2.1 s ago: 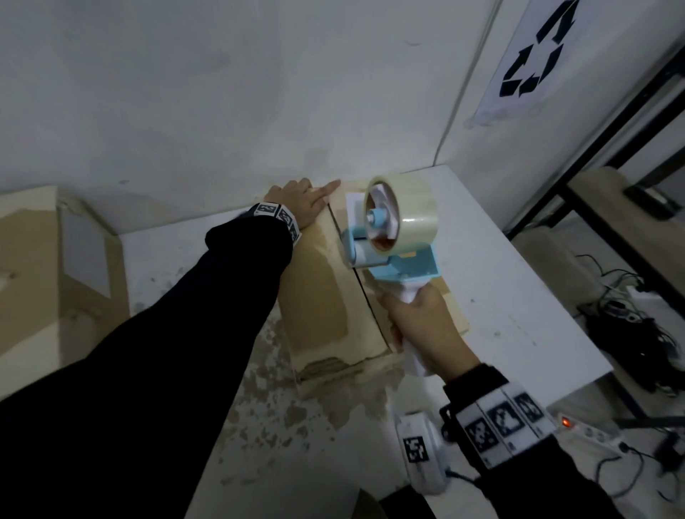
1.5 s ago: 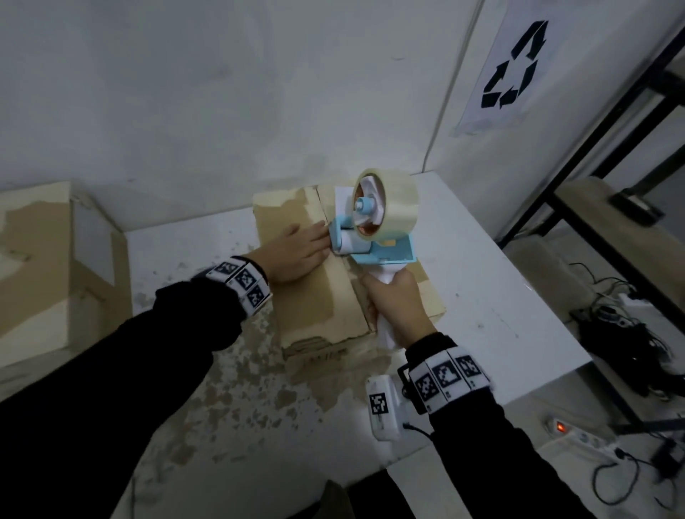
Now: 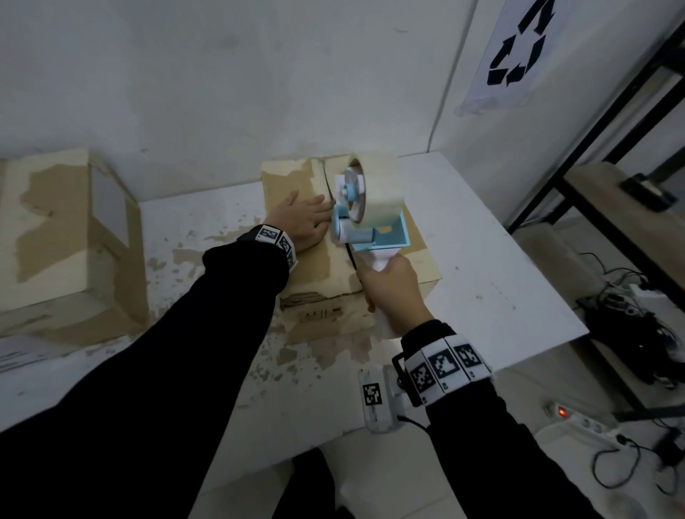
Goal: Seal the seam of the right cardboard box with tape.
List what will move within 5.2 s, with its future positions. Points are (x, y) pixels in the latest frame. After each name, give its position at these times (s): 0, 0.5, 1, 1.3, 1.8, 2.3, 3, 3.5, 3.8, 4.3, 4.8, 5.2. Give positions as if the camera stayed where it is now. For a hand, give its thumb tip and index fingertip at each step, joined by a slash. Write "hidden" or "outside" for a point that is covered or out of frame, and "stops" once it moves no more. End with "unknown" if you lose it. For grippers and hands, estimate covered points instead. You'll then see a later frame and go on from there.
blue and white tape dispenser with clear tape roll: (371, 219) (390, 228) (379, 204) (380, 206) (383, 208) (387, 208) (375, 228) (404, 284) (423, 323) (414, 332) (400, 331) (466, 320)
left hand: (326, 220)/(335, 206) (327, 213)/(339, 194) (334, 190)/(339, 169) (337, 194)/(326, 154) (338, 193)/(348, 173) (339, 224)/(355, 214) (338, 232)/(347, 220) (342, 237)/(347, 225) (343, 236)/(358, 219) (349, 236)/(360, 218) (345, 244)/(356, 221) (349, 246)/(352, 226)
right hand: (365, 269)/(364, 271) (368, 269)/(372, 280) (360, 248)/(363, 263) (362, 250)/(366, 268) (364, 252)/(368, 269) (363, 252)/(366, 262) (365, 274)/(366, 273) (389, 337)/(391, 340) (401, 371)/(412, 383) (405, 381)/(406, 380) (419, 381)/(418, 373) (437, 371)/(443, 378)

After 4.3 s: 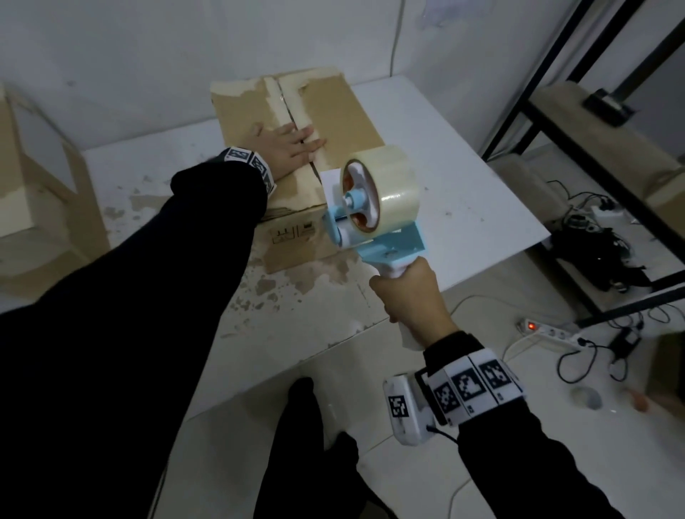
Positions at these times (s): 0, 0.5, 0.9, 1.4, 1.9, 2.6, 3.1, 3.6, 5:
blue and white tape dispenser with clear tape roll: (381, 223) (365, 218) (427, 196) (441, 111) (414, 130) (405, 135) stops
left hand: (312, 155)/(323, 136) (308, 161)/(318, 138) (313, 162)/(314, 143) (287, 142)/(284, 120) (283, 138)/(275, 124) (282, 107)/(269, 105) (287, 102)/(258, 72) (277, 103)/(258, 70) (304, 159)/(292, 129)
right hand: (379, 280)/(379, 280) (391, 276)/(390, 269) (407, 265)/(413, 267) (428, 164)/(433, 164) (403, 177)/(403, 179) (376, 104)/(391, 102) (284, 100)/(272, 72) (276, 75)/(276, 73) (295, 140)/(291, 118)

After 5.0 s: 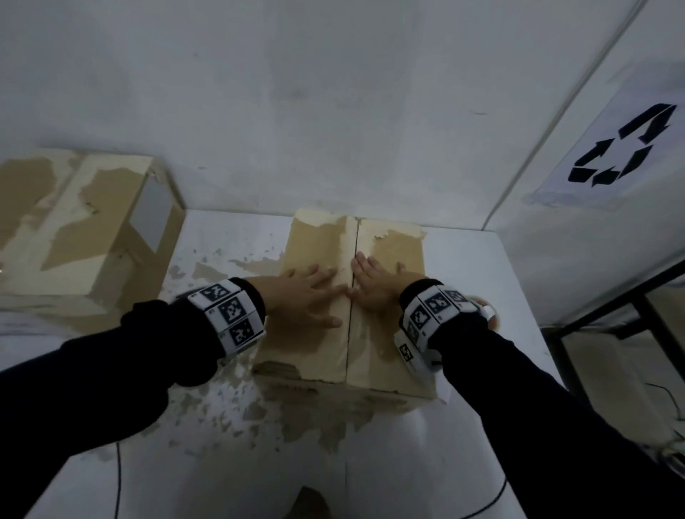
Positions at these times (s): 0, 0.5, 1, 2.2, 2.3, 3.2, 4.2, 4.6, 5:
blue and white tape dispenser with clear tape roll: (478, 311) (478, 311) (478, 311) (478, 311) (478, 311) (478, 311) (505, 250) (478, 157) (438, 130)
left hand: (339, 323)/(346, 280) (334, 338)/(340, 291) (321, 394)/(332, 356) (337, 371)/(336, 342) (340, 372)/(347, 347) (354, 356)/(342, 326) (367, 361)/(352, 313) (365, 209)/(361, 207) (354, 138)/(381, 163)
right hand: (345, 289)/(354, 261) (336, 361)/(343, 315) (341, 387)/(339, 351) (339, 304)/(343, 274) (337, 301)/(342, 272) (434, 301)/(437, 290) (480, 293)/(479, 296) (451, 230)/(457, 233) (417, 212)/(423, 213)

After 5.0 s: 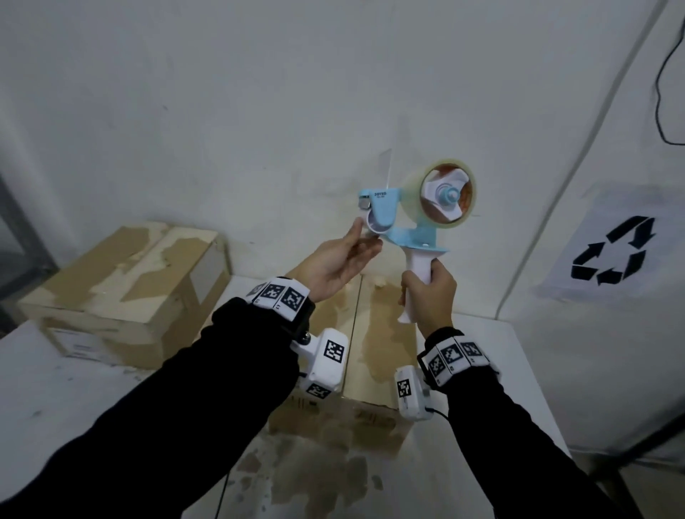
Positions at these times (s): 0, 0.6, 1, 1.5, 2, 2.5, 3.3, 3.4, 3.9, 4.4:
blue and white tape dispenser with clear tape roll: (420, 219) (397, 218) (380, 214) (385, 201) (370, 215) (367, 209) (347, 212) stops
left hand: (358, 221)/(376, 239) (351, 253)/(354, 256) (338, 253)/(338, 250) (339, 243)/(337, 244) (328, 258)/(329, 260) (329, 255)/(327, 260) (321, 263)/(306, 265) (321, 262)/(305, 266) (319, 265)/(316, 262) (328, 264)/(330, 268)
right hand: (406, 278)/(411, 280) (392, 268)/(401, 263) (390, 265)/(397, 257) (404, 256)/(412, 255) (389, 270)/(393, 267) (380, 264)/(384, 261) (365, 261)/(372, 257) stops

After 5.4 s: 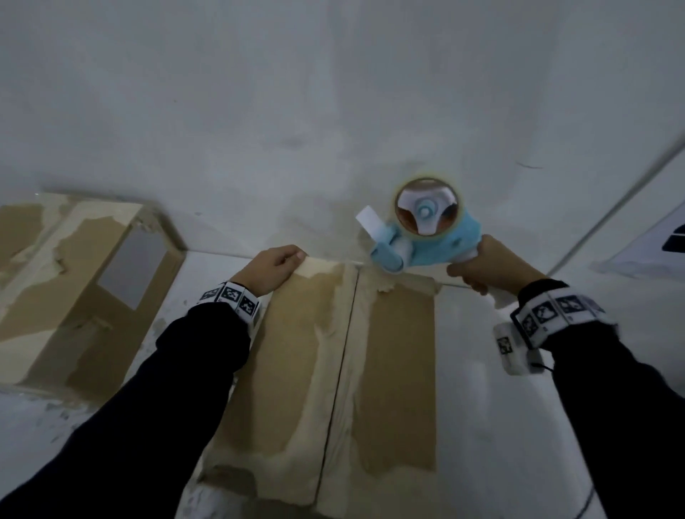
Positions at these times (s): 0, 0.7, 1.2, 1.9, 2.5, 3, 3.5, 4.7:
blue and white tape dispenser with clear tape roll: (424, 234) (506, 267) (514, 274) (512, 278) (507, 293) (500, 284) (505, 294) (527, 348)
left hand: (303, 253)/(306, 264) (308, 252)/(313, 262) (309, 253)/(315, 263) (309, 253)/(313, 263) (309, 252)/(313, 262) (308, 253)/(311, 259) (433, 321)/(420, 266) (443, 337)/(424, 274)
right hand: (451, 273)/(466, 275) (509, 308)/(522, 305) (519, 312)/(536, 311) (522, 316)/(534, 312) (518, 325)/(532, 322) (522, 313)/(533, 309) (523, 327)/(537, 329) (527, 394)/(537, 398)

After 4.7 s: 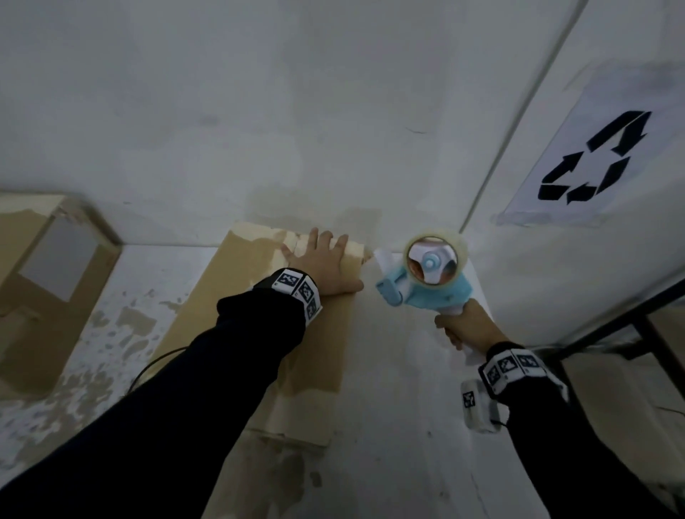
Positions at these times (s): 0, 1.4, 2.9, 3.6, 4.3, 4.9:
blue and white tape dispenser with clear tape roll: (428, 281) (383, 362) stops
left hand: (363, 284)/(346, 235) (233, 227)/(235, 226) (223, 234)/(225, 243) (221, 236)/(233, 230) (230, 261)/(233, 237) (236, 251)/(238, 235)
right hand: (440, 326)/(446, 327) (271, 226)/(279, 215) (281, 245)/(292, 252) (305, 250)/(307, 241) (271, 290)/(288, 244) (276, 278)/(294, 235)

